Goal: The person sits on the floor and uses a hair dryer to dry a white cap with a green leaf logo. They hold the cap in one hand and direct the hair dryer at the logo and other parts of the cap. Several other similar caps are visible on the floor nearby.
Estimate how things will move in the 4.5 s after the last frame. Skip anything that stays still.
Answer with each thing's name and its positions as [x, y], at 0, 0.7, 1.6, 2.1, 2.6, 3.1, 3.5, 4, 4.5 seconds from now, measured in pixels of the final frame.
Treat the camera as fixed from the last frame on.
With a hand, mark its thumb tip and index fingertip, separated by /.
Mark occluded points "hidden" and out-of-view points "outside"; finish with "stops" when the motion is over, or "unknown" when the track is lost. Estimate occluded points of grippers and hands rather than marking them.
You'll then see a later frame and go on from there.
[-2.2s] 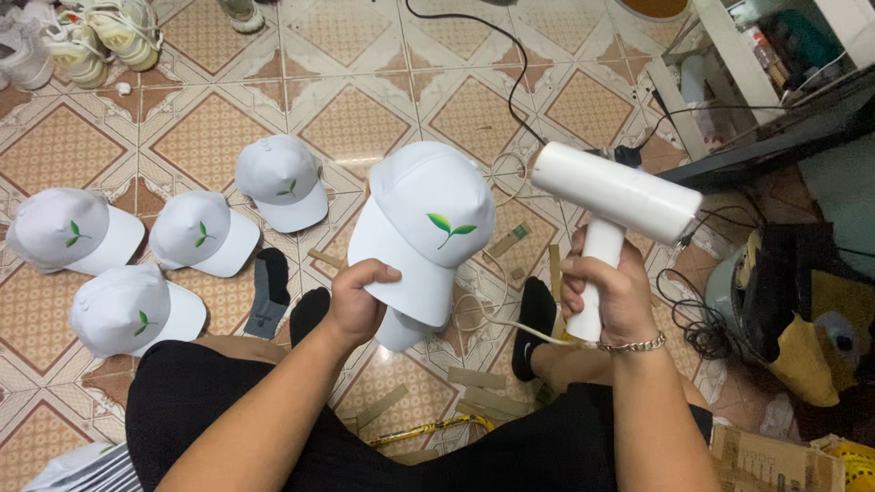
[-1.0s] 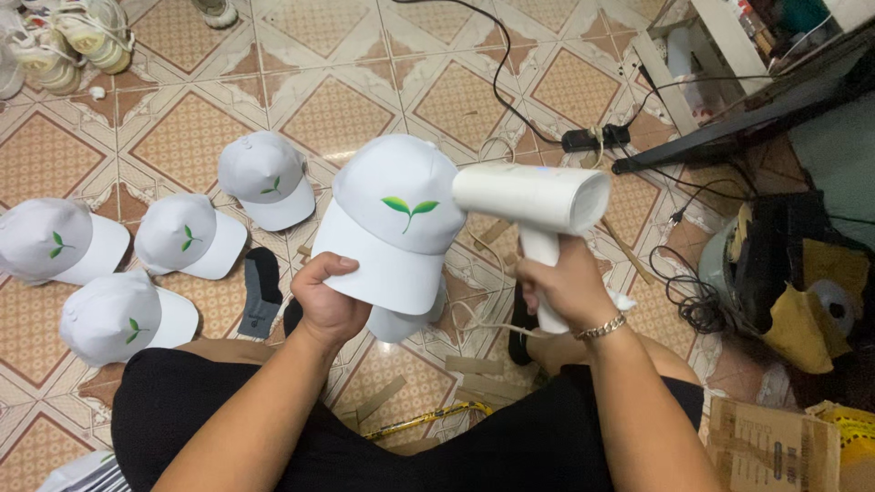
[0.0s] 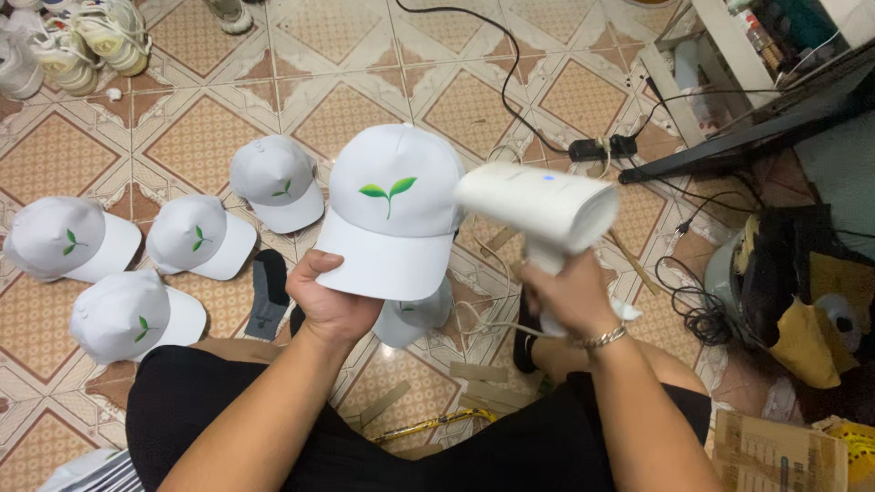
white cap with green leaf logo: [391, 210] [389, 207] [379, 196] [387, 204] [443, 258] [447, 239] [425, 220] [396, 207] [387, 207]
white hair dryer: [539, 216] [522, 226] [512, 231] [497, 250] [632, 176] [589, 184] [610, 178] [538, 211] [513, 231]
left hand: [328, 258]/[366, 207] [329, 259]/[365, 207] [343, 262]/[370, 209] [338, 266]/[371, 213] [300, 246]/[409, 225] [373, 251]/[412, 235] [362, 237]/[397, 221] [360, 240]/[383, 222] [370, 246]/[384, 231]
right hand: [516, 274]/[528, 254] [495, 288]/[504, 270] [484, 292]/[493, 276] [483, 300]/[495, 262] [566, 222]/[577, 215] [547, 225]/[547, 219] [550, 218]/[564, 209] [510, 266]/[521, 243] [506, 278]/[523, 235]

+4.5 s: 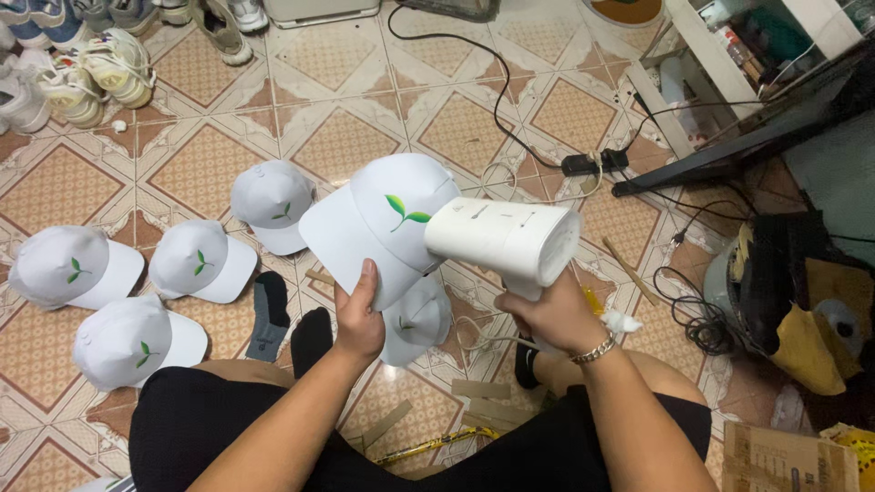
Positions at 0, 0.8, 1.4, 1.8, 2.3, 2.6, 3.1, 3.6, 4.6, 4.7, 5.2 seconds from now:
white cap with green leaf logo: [383, 225] [381, 214] [377, 217] [375, 219] [383, 214] [383, 221] [371, 220] [410, 233] [423, 248] [404, 236] [389, 226]
white hair dryer: [506, 246] [587, 232] [520, 242] [517, 245] [537, 236] [529, 243] [537, 256] [593, 227] [563, 217] [573, 214] [540, 241]
left hand: [367, 264]/[380, 249] [369, 271]/[382, 251] [373, 269]/[384, 253] [369, 272]/[383, 255] [385, 282]/[391, 265] [386, 282]/[392, 267] [359, 261]/[378, 242] [392, 278]/[407, 258] [404, 289]/[421, 274] [387, 276]/[403, 261] [384, 282]/[397, 262]
right hand: [501, 293]/[515, 250] [547, 302]/[547, 280] [516, 292]/[508, 267] [516, 290]/[507, 277] [516, 273]/[521, 262] [504, 289]/[517, 275] [522, 317]/[522, 311] [528, 280]/[544, 261] [482, 264]/[511, 265] [511, 258]/[523, 258] [511, 285]/[524, 274]

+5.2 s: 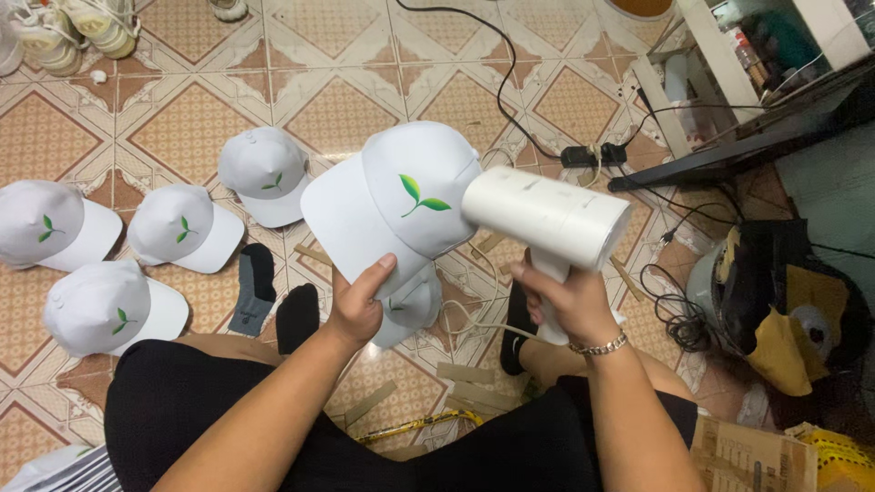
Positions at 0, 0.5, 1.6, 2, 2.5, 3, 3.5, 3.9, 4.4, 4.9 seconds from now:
white cap with green leaf logo: [394, 202] [388, 203] [384, 207] [386, 209] [383, 202] [377, 203] [384, 208] [382, 204] [379, 202] [370, 201]
white hair dryer: [547, 228] [535, 237] [524, 231] [527, 228] [521, 234] [518, 228] [522, 216] [529, 221] [519, 237] [501, 240]
left hand: [385, 260]/[399, 240] [381, 260]/[395, 240] [379, 261]/[394, 245] [379, 261]/[394, 244] [377, 260]/[393, 246] [380, 257]/[392, 241] [386, 269]/[396, 259] [378, 271]/[393, 254] [379, 268]/[383, 260] [381, 268]/[391, 257]
right hand: [515, 271]/[527, 261] [510, 276]/[522, 265] [507, 275]/[518, 261] [508, 272]/[519, 258] [505, 279]/[516, 263] [495, 269]/[506, 240] [495, 262]/[508, 235] [505, 265]/[519, 238] [506, 277]/[516, 253] [482, 285]/[489, 248]

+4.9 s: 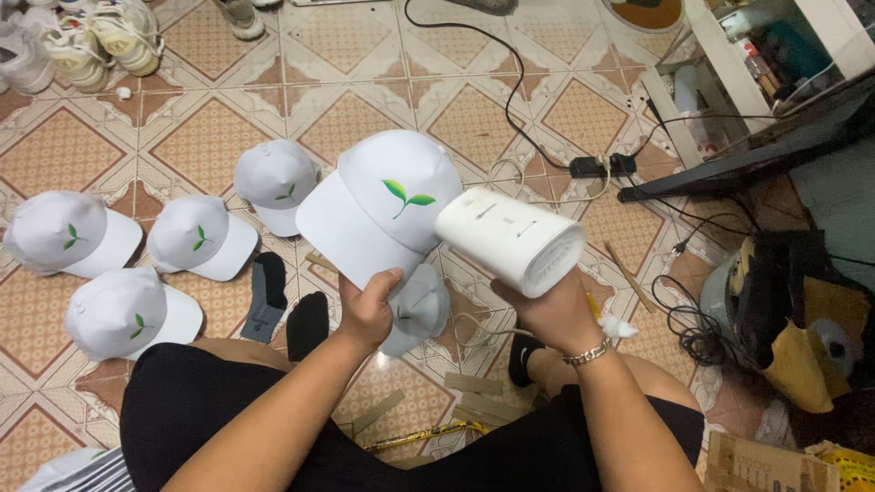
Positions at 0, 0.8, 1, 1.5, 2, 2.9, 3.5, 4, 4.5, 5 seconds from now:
white cap with green leaf logo: [381, 208] [393, 196] [396, 196] [390, 196] [384, 191] [464, 254] [448, 217] [413, 207] [392, 199] [386, 195]
white hair dryer: [510, 246] [542, 230] [492, 264] [506, 251] [522, 236] [597, 204] [561, 229] [540, 244] [493, 279] [517, 243]
left hand: [392, 273]/[402, 262] [346, 249]/[360, 211] [349, 251]/[362, 211] [350, 252]/[364, 211] [345, 251]/[355, 207] [315, 207]/[405, 206] [446, 263]/[414, 210] [386, 239]/[412, 219] [364, 234]/[386, 221] [363, 232]/[385, 217]
right hand: [491, 290]/[498, 254] [502, 278]/[515, 270] [481, 301]/[495, 260] [483, 287]/[495, 252] [494, 282]/[504, 265] [569, 233]/[545, 226] [506, 262]/[506, 252] [494, 288]/[506, 248] [489, 325]/[499, 287] [487, 295]/[502, 278]

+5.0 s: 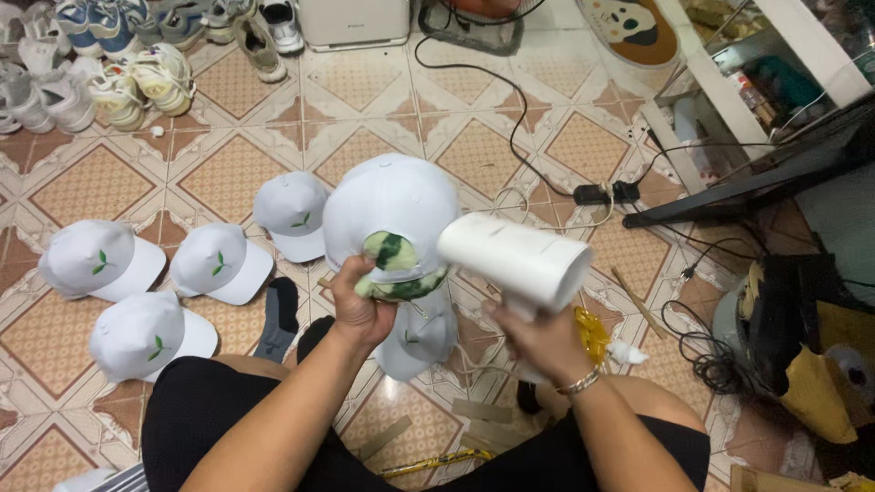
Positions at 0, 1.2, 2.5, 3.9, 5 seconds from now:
white cap with green leaf logo: [391, 223] [401, 230] [406, 241] stops
white hair dryer: [515, 267] [522, 278] [545, 271] [527, 283] [526, 263]
left hand: [369, 258]/[390, 244] [352, 273]/[386, 237] [360, 279]/[394, 250] [419, 294]/[385, 237] [424, 295]/[371, 236]
right hand: [487, 317]/[502, 301] [501, 319]/[517, 293] [522, 322]/[529, 305] [515, 332]/[526, 301] [512, 317]/[522, 310]

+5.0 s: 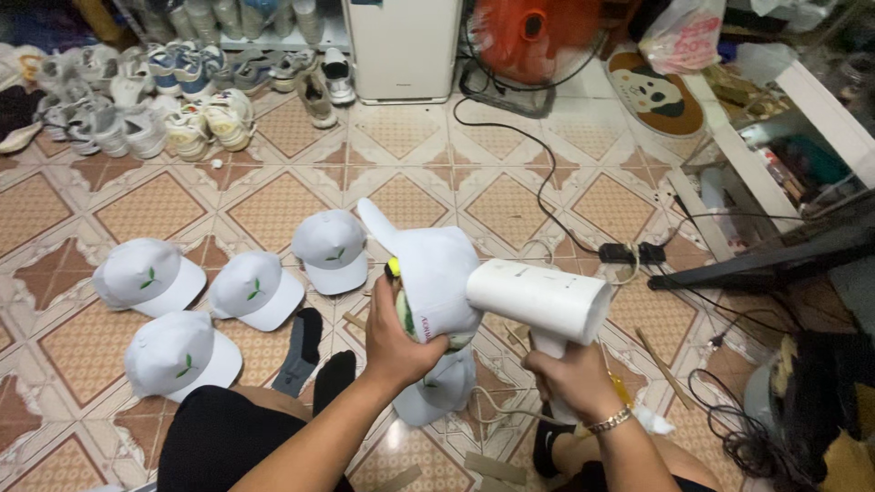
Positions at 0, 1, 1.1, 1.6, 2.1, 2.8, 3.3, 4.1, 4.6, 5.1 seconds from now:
white cap with green leaf logo: [429, 277] [434, 290] [437, 293] [432, 235] [486, 198] [354, 187] [315, 207] [497, 206] [370, 204] [318, 228]
white hair dryer: [540, 309] [522, 306] [525, 306] [612, 264] [698, 246] [581, 215] [540, 211] [701, 250] [577, 214] [511, 214]
left hand: [440, 331]/[396, 271] [446, 333]/[403, 283] [445, 335]/[403, 285] [435, 268]/[398, 217] [486, 230]/[456, 177] [347, 223]/[314, 160] [303, 228]/[280, 192] [466, 230]/[464, 182] [340, 247]/[343, 193] [300, 260]/[296, 218]
right hand: [525, 362]/[534, 356] [517, 356]/[524, 345] [522, 353]/[530, 340] [587, 312]/[598, 305] [663, 286]/[671, 275] [555, 268]/[562, 250] [518, 265]/[527, 247] [655, 292]/[665, 273] [544, 273]/[552, 257] [492, 268]/[501, 254]

